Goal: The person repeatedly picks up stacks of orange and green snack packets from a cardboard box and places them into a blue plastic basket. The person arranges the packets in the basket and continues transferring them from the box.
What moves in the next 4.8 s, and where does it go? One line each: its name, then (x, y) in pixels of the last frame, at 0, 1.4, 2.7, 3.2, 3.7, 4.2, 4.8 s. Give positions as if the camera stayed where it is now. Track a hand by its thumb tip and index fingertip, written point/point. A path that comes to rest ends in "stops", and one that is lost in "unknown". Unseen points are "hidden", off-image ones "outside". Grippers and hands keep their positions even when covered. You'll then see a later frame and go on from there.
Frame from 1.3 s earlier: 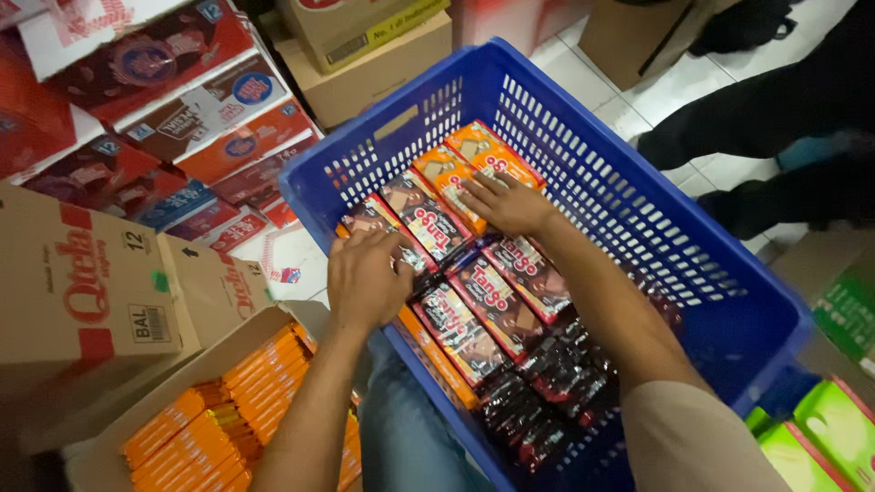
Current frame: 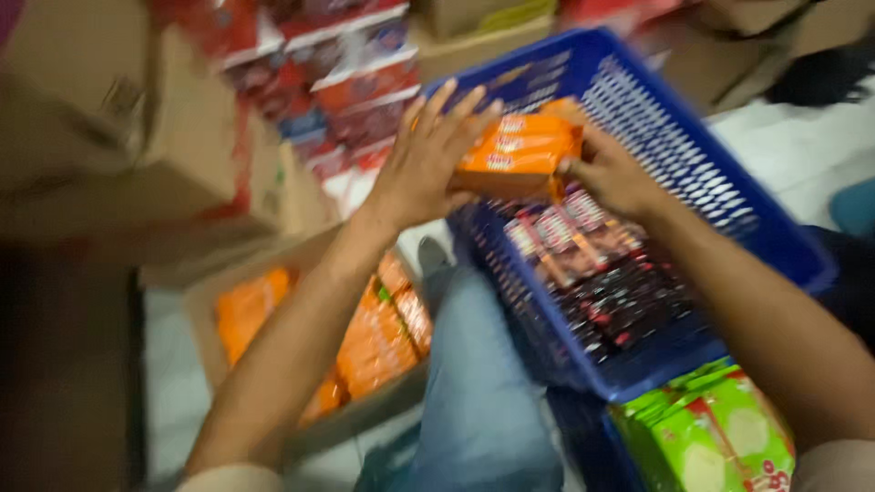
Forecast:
stack of orange wafer packets: (517, 153) (337, 290) (333, 263) stops
left hand: (472, 202)/(492, 107) (336, 303)/(332, 275) (329, 271)/(328, 259) (317, 276)/(322, 262) (327, 279)/(324, 260) (331, 282)/(329, 259) (340, 274)/(333, 248)
right hand: (555, 162)/(535, 127) (372, 290)/(361, 281) (352, 290)/(345, 286) (360, 293)/(350, 289) (363, 295)/(350, 292) (364, 299)/(351, 294) (358, 281)/(350, 277)

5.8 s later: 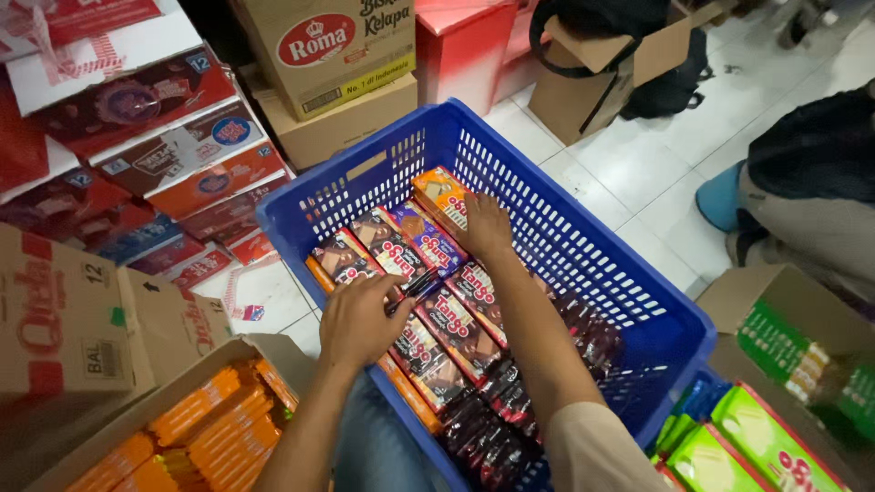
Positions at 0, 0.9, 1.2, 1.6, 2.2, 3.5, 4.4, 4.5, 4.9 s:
stack of orange wafer packets: (446, 200) (450, 204) (447, 199) (335, 261) outside (216, 431) (220, 419) (216, 424) (214, 425)
left hand: (409, 304)/(404, 287) (406, 303)/(404, 289) (400, 303)/(394, 279) (279, 405)/(213, 401) outside outside outside outside outside
right hand: (453, 229)/(466, 198) (465, 219)/(472, 204) (475, 202)/(476, 199) (353, 275)/(349, 256) outside (200, 447)/(179, 436) (198, 456)/(179, 442) (197, 460)/(170, 447) (168, 460)/(106, 463)

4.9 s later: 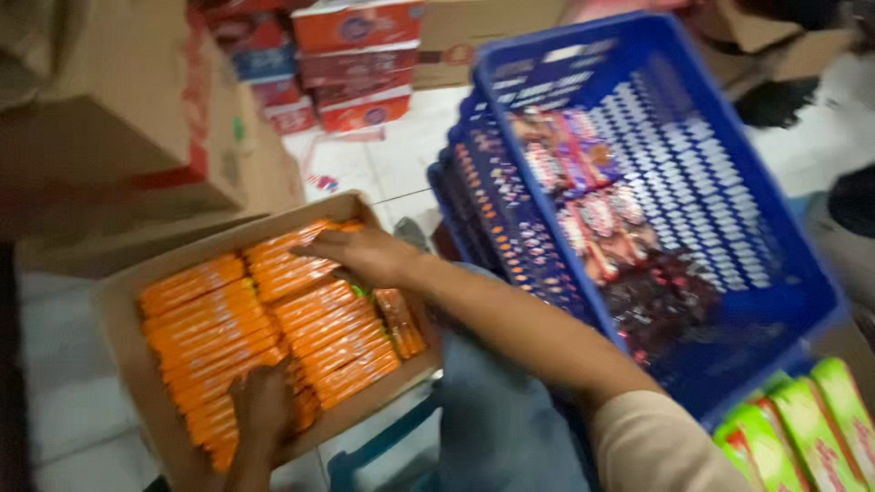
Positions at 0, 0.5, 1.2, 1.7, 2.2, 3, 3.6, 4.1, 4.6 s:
orange Tango wafer packet: (526, 287) (526, 287) (526, 287) (533, 292) (546, 280) (622, 228) (443, 372) (300, 310) (299, 300)
left hand: (288, 386)/(294, 362) (447, 331)/(437, 300) (588, 244)/(608, 227) (595, 239)/(610, 228) (591, 243)/(606, 230) (599, 252)/(617, 209) (454, 381)/(424, 348) (236, 430)/(202, 389) (272, 427)/(272, 406)
right hand: (342, 270)/(296, 252) (588, 224)/(595, 191) (533, 287)/(531, 279) (532, 280)/(527, 280) (542, 259)/(534, 255) (634, 220)/(603, 211) (530, 391)/(524, 337) (351, 304)/(347, 297) (322, 299)/(312, 294)

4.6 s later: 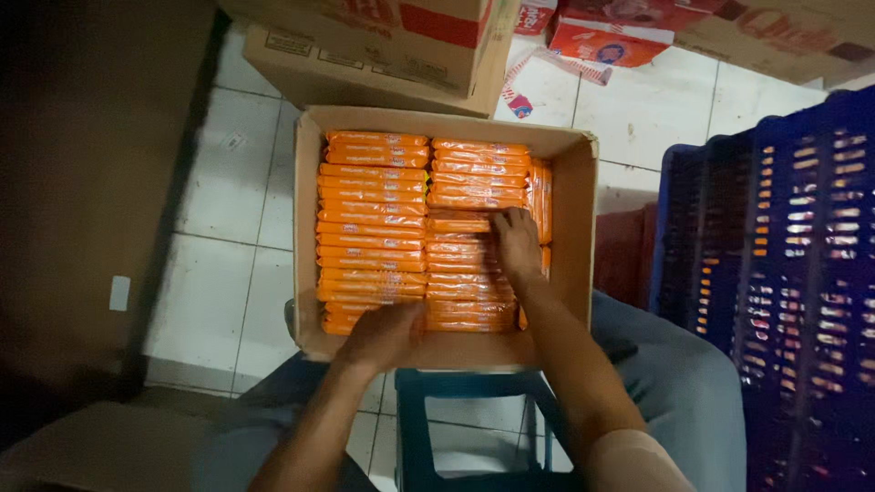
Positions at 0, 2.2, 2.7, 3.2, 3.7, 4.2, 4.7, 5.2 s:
orange Tango wafer packet: outside outside outside outside outside outside outside (645, 429)
left hand: (429, 343)/(431, 319) outside/(568, 471) outside outside outside outside outside (594, 453)/(556, 408)
right hand: (499, 231)/(491, 220) (733, 332)/(732, 283) (855, 305)/(855, 285) (782, 282)/(767, 268) outside outside outside (625, 373)/(651, 329)

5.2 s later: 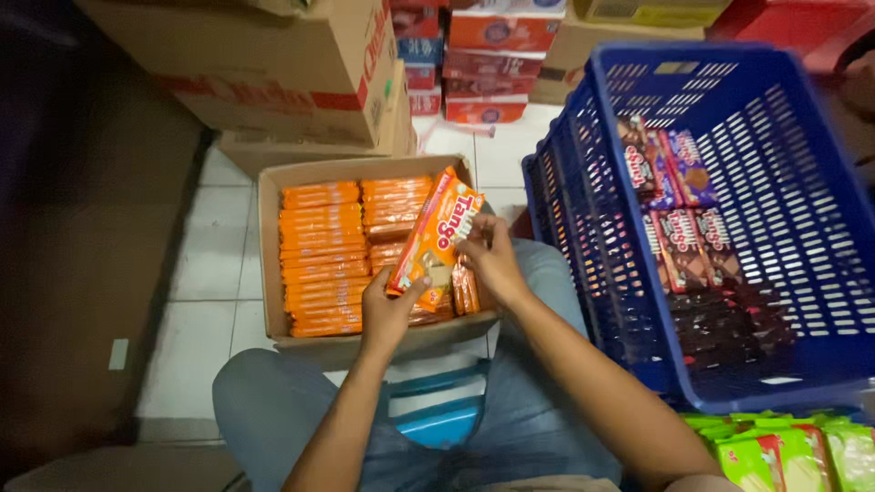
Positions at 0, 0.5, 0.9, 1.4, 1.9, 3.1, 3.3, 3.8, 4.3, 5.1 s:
orange Tango wafer packet: (437, 238) (392, 250) (394, 237) (393, 235) (394, 233) (394, 233) (392, 232) (406, 241) stops
left hand: (435, 282)/(417, 273) (345, 240)/(366, 267) (372, 282)/(365, 282) (379, 290)/(368, 281) (377, 291)/(370, 281) (374, 288)/(370, 278) (375, 281)/(367, 278) (410, 260)/(409, 248) (666, 159)/(652, 129) (647, 169)/(651, 124)
right hand: (456, 245)/(471, 222) (432, 245)/(423, 237) (427, 243)/(415, 235) (420, 233)/(414, 229) (410, 239)/(405, 233) (402, 238)/(396, 229) (406, 240)/(397, 226) (436, 222)/(416, 204) (648, 166)/(647, 153) (581, 227)/(581, 230)

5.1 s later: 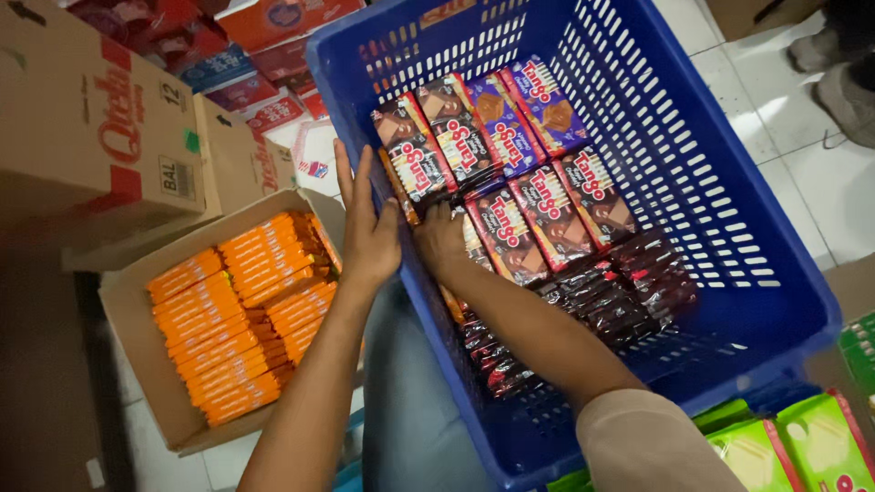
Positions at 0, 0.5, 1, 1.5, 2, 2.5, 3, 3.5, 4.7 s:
orange Tango wafer packet: (398, 186) (398, 186) (398, 186) (404, 226) (417, 247) (438, 282) (405, 433) (133, 486) (204, 324)
left hand: (390, 203)/(368, 147) (386, 204)/(365, 145) (387, 208)/(367, 150) (383, 209)/(363, 148) (383, 212)/(364, 149) (381, 224)/(358, 165) (413, 407)/(379, 354) (155, 454)/(151, 442) (240, 360)/(219, 342)
right hand: (424, 233)/(430, 233) (415, 234)/(424, 234) (420, 252)/(421, 236) (415, 255)/(416, 245) (419, 262)/(418, 244) (490, 235)/(499, 204) (550, 309)/(576, 247) (275, 345)/(287, 323) (276, 309)/(269, 305)

